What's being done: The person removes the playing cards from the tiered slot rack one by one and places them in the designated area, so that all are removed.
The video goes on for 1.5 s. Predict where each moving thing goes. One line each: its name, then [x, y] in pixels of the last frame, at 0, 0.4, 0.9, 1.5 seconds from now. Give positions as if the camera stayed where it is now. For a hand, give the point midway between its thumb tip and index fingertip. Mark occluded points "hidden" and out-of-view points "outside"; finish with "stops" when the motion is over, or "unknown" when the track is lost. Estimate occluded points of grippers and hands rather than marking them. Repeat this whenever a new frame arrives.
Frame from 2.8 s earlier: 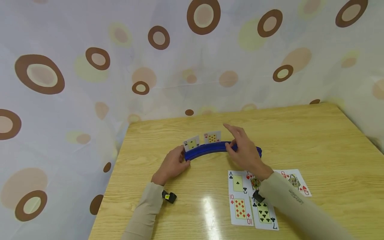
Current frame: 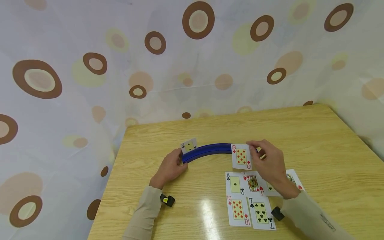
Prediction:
eight of diamonds playing card: [242, 157] [255, 166] [268, 176] [275, 189]
right hand: [251, 145] [263, 152] [275, 160] [280, 173]

